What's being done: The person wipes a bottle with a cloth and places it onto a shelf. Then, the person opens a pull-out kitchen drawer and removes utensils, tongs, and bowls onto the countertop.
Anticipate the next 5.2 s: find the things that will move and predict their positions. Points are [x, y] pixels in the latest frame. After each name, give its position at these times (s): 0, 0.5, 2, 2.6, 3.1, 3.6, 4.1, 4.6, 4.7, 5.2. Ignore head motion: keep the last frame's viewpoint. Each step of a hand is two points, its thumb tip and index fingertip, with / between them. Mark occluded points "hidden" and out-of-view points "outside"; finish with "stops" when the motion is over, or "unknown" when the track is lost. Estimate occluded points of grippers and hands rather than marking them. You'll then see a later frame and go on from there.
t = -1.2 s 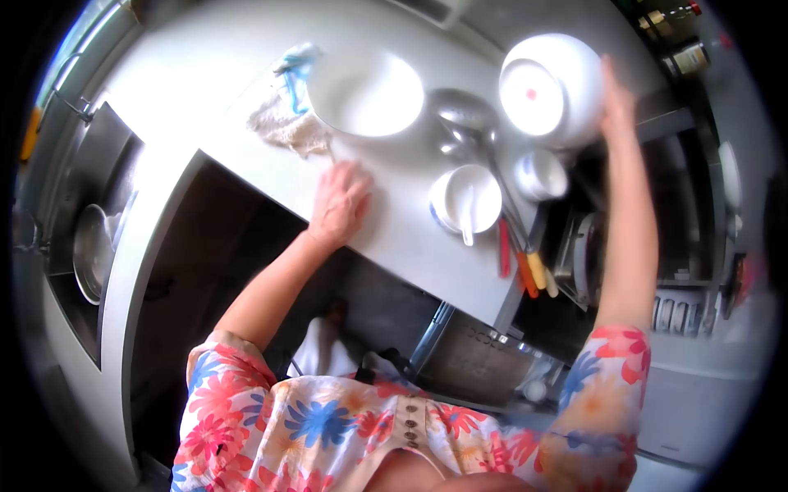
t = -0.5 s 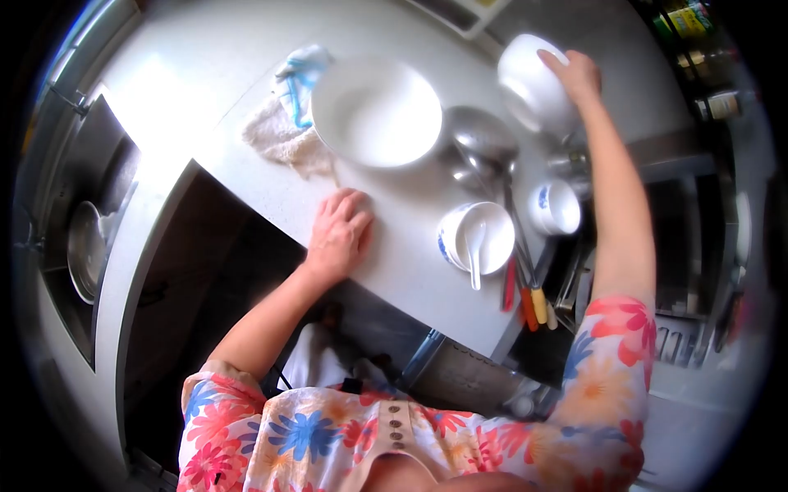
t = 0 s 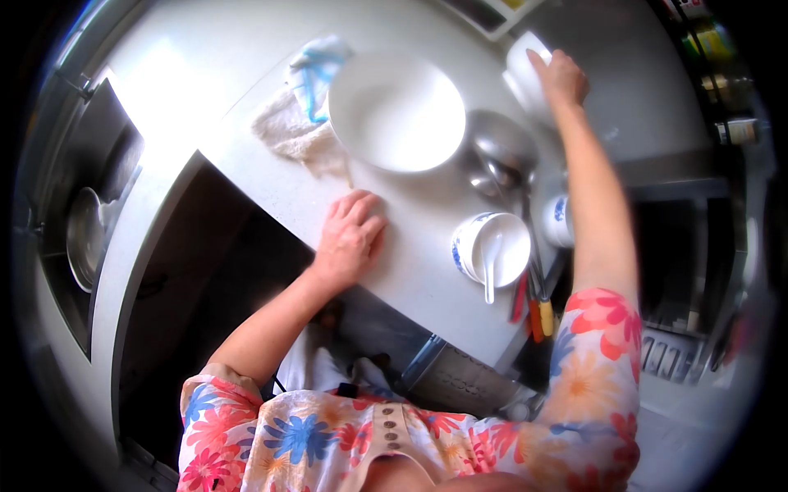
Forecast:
left hand: [375, 232]/[381, 221] [377, 232]/[382, 222] [464, 406]/[468, 405] [497, 412]/[496, 408] [505, 413]/[501, 412] [500, 406]/[498, 406] [508, 411]/[505, 408] [514, 417]/[512, 413] [517, 419]/[515, 415] [516, 415]/[517, 406]
right hand: [525, 53]/[551, 63] [502, 64]/[522, 67] [483, 456]/[476, 458] [486, 459]/[481, 460] [533, 422]/[534, 419] [529, 410]/[527, 408] [532, 420]/[535, 413] [539, 424]/[543, 417] [532, 426]/[537, 418] [520, 421]/[524, 412]

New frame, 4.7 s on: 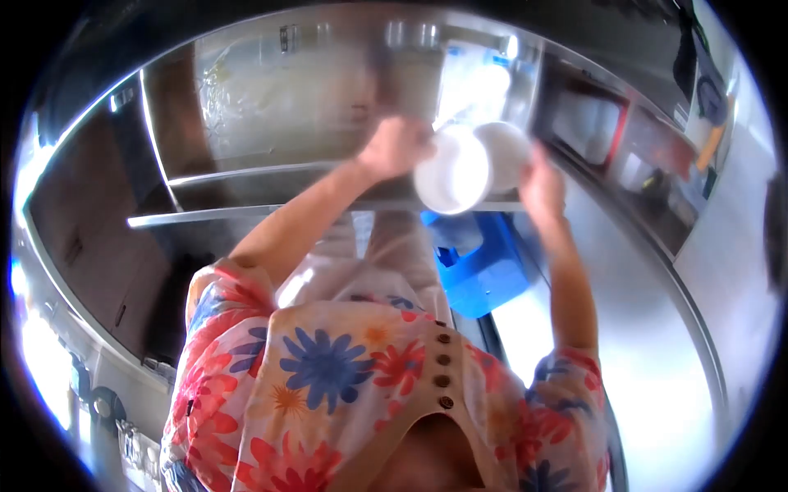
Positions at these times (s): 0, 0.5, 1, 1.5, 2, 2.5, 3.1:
small white bowl: [451, 169] [417, 148] [360, 137] [346, 143] [307, 146] [225, 220] [184, 273]
white and blue plastic packet with white ladle: [474, 87] [474, 87] [474, 87] [464, 86] [507, 173] [497, 267] [461, 269]
left hand: [425, 147]/[421, 139] [400, 136]/[404, 113] [350, 128]/[355, 103] [336, 130]/[340, 104] [296, 133]/[308, 100] [215, 217]/[215, 184] [179, 274]/[170, 250]
right hand: [523, 165]/[531, 141] [448, 153]/[454, 123] [465, 103]/[497, 103] [471, 97]/[476, 98] [537, 189]/[529, 180] [518, 294]/[514, 273] [487, 295]/[495, 277]

